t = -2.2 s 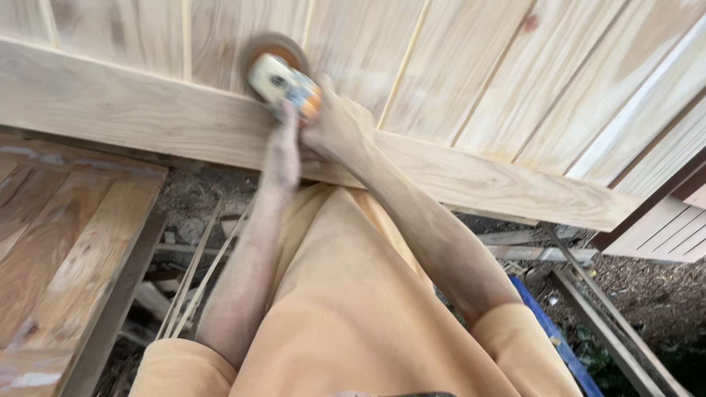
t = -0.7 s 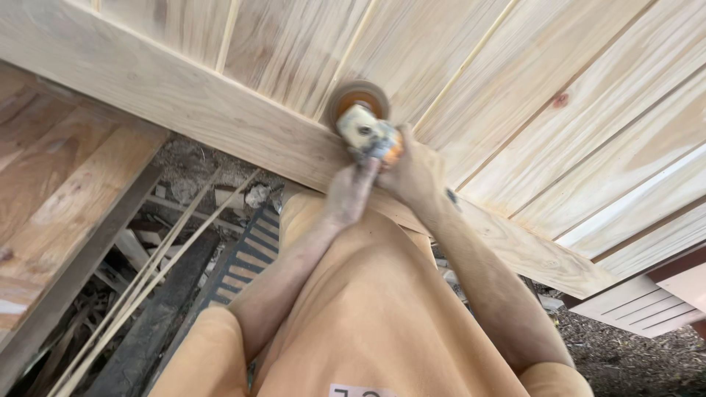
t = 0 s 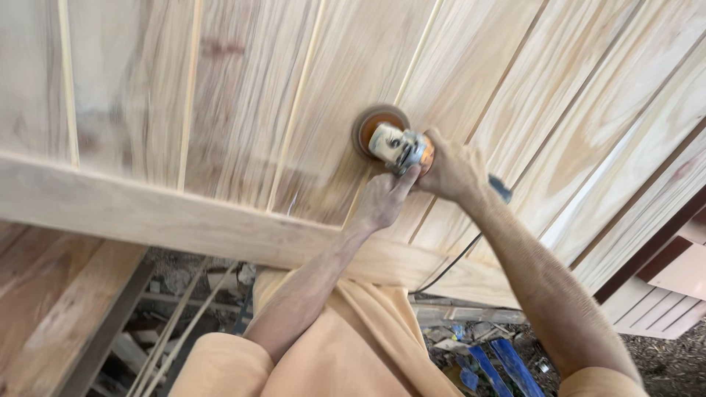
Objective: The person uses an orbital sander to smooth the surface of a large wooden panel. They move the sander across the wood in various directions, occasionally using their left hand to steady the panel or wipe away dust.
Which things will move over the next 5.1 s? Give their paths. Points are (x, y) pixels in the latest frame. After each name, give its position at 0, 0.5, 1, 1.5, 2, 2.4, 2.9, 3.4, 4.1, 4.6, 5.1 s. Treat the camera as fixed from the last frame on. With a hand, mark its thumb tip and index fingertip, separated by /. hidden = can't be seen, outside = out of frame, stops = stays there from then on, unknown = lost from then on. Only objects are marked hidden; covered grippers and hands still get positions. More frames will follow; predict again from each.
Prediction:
orange and grey corded sander: (419, 156) outside (442, 118) (424, 145) (402, 189) (461, 74) (456, 93) outside (378, 208) (409, 217) (542, 15)
left hand: (414, 170)/(405, 200) outside/(518, 26) (427, 150)/(437, 137) (417, 166)/(410, 200) (398, 199)/(400, 210) (444, 108)/(448, 90) (441, 109)/(436, 142) outside (379, 220)/(375, 241) (411, 254)/(399, 255) (375, 222)/(369, 191)
right hand: (411, 178)/(427, 145) outside (427, 135)/(444, 93) (422, 164)/(427, 136) (404, 204)/(407, 172) (429, 102)/(448, 79) (443, 112)/(458, 79) outside (383, 223)/(385, 192) (406, 227)/(418, 197) (506, 47)/(528, 7)

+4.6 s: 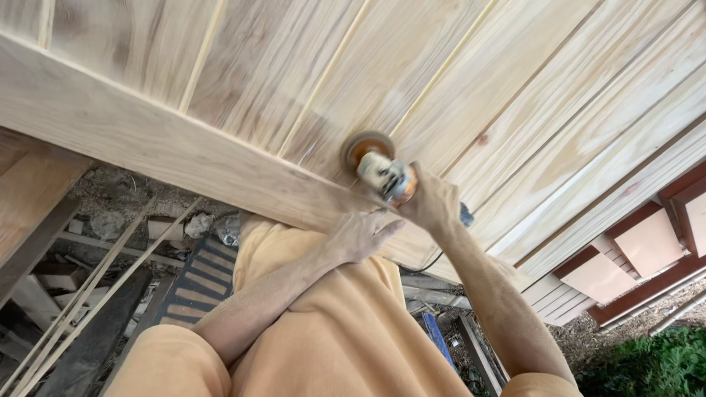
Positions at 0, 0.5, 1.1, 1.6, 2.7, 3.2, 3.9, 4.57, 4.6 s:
orange and grey corded sander: (404, 186) (605, 23) (455, 116) (446, 121) (390, 174) outside (389, 156) outside outside
left hand: (402, 222)/(383, 220) (369, 182)/(371, 148) (340, 133)/(345, 103) outside outside outside outside outside outside
right hand: (398, 194)/(417, 168) (561, 43)/(594, 10) (437, 131)/(469, 99) (428, 139)/(458, 114) (391, 188)/(408, 155) outside (376, 166)/(403, 143) outside outside

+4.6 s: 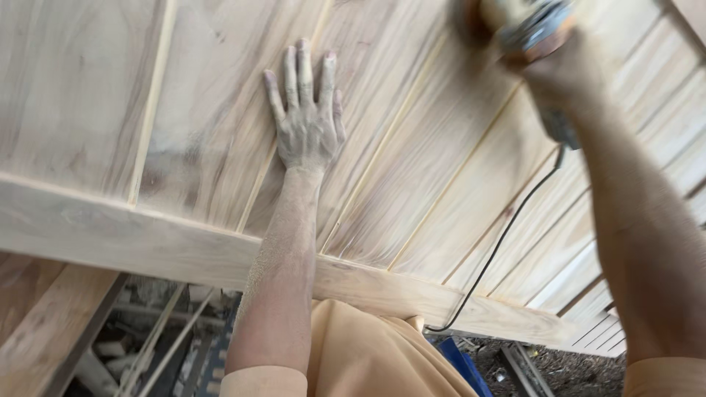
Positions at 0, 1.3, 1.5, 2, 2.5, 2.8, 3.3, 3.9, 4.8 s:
orange and grey corded sander: (538, 40) (528, 73) (551, 16) outside outside outside (527, 65) (423, 219) (391, 254)
left hand: (339, 90)/(330, 52) (527, 68)/(467, 73) outside outside outside outside (564, 21)/(476, 42) (436, 201)/(388, 202) (396, 240)/(362, 233)
right hand: (503, 70)/(530, 46) (520, 75)/(532, 59) (567, 11)/(556, 3) outside outside outside (545, 65)/(506, 55) (427, 224)/(412, 205) (392, 266)/(383, 243)

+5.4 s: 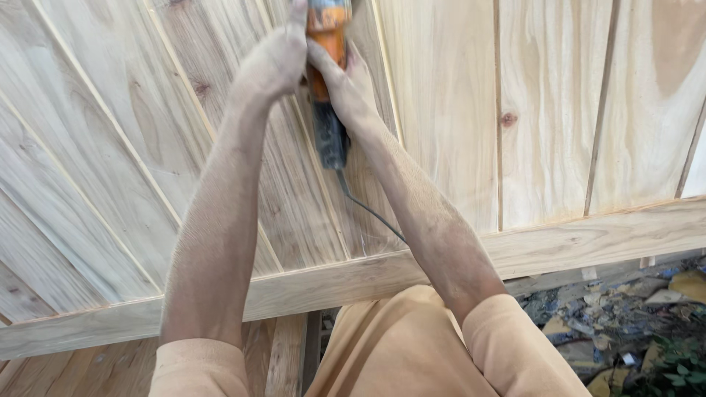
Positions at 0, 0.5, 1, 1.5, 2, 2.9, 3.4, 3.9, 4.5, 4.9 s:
orange and grey corded sander: (327, 42) (344, 110) (358, 154) (377, 192) (387, 255) (455, 138) outside (474, 132) (514, 67) outside
left hand: (301, 14)/(307, 42) (322, 80)/(319, 110) (345, 134)/(337, 143) (370, 178)/(355, 188) (380, 250)/(365, 252) (313, 171)/(297, 156) (320, 113)/(284, 102) unknown
right hand: (312, 51)/(320, 40) (329, 116)/(333, 103) (347, 163)/(350, 149) (366, 202)/(369, 188) (374, 263)/(383, 243) (451, 166)/(463, 120) outside (468, 147)/(473, 93) (498, 100)/(520, 44) outside

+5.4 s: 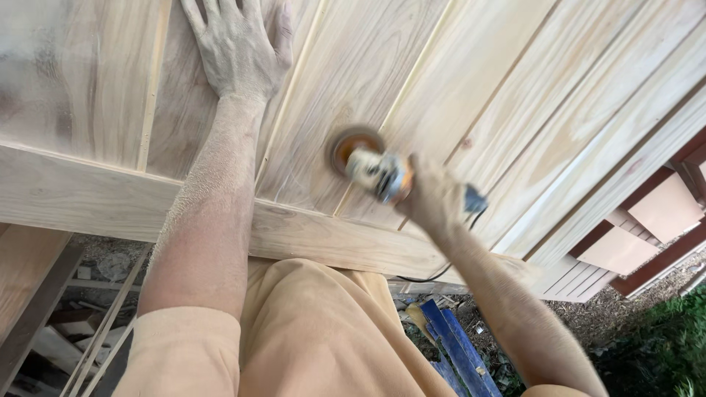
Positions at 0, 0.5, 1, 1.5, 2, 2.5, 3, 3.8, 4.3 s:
orange and grey corded sander: (395, 181) (509, 13) (431, 110) (357, 194) outside (493, 32) outside (335, 172) (336, 227)
right hand: (403, 201)/(417, 163) (474, 35)/(512, 3) (399, 127)/(428, 91) (348, 209)/(369, 176) outside (465, 56)/(507, 12) outside (320, 190)/(357, 134) (322, 246)/(353, 215)

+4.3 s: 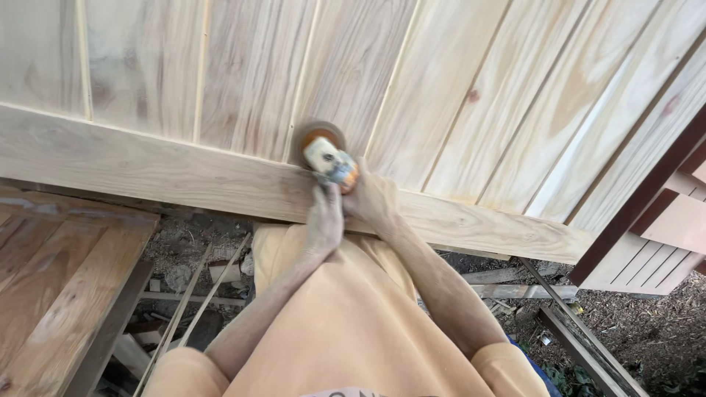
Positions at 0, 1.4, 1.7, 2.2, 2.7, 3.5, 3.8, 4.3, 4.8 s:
orange and grey corded sander: (343, 175) outside outside outside outside outside outside outside outside
left hand: (337, 193)/(329, 179) outside outside outside outside outside outside stops
right hand: (333, 190)/(356, 165) outside outside outside outside outside outside outside outside

